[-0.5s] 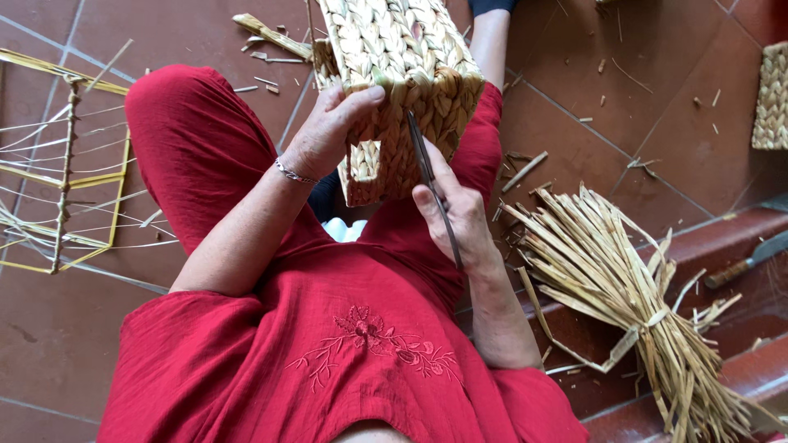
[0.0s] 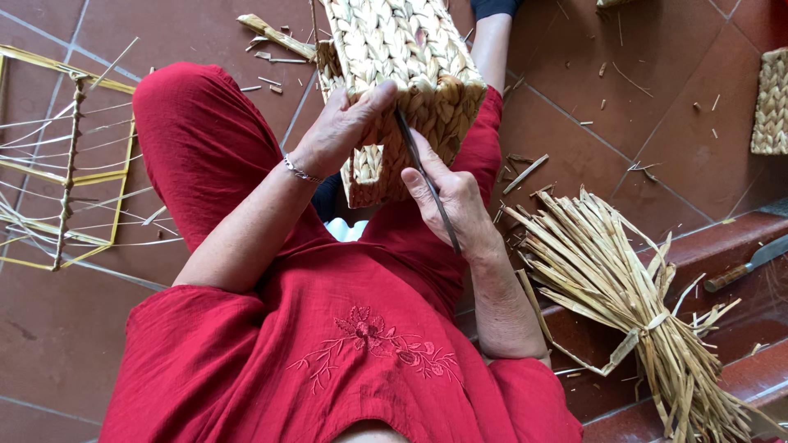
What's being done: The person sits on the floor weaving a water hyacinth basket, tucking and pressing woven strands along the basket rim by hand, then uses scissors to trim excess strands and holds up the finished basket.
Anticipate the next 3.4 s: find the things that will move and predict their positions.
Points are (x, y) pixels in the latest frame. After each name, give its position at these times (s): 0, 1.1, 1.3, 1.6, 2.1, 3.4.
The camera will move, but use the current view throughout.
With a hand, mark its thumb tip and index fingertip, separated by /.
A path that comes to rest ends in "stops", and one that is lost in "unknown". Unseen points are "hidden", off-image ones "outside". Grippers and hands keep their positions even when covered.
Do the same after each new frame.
woven water hyacinth basket: (400, 91) (381, 55) (382, 45) (388, 67) (381, 74) (425, 7)
dark metal scissors: (426, 178) (456, 153) (443, 148) (444, 164) (439, 150) (481, 363)
left hand: (387, 87)/(371, 124) (347, 109)/(362, 76) (363, 111)/(370, 91) (358, 113)/(369, 111) (341, 89)/(355, 86) outside
right hand: (407, 172)/(415, 129) (458, 151)/(440, 149) (445, 141)/(431, 155) (443, 156)/(431, 157) (430, 146)/(436, 133) (475, 359)/(501, 372)

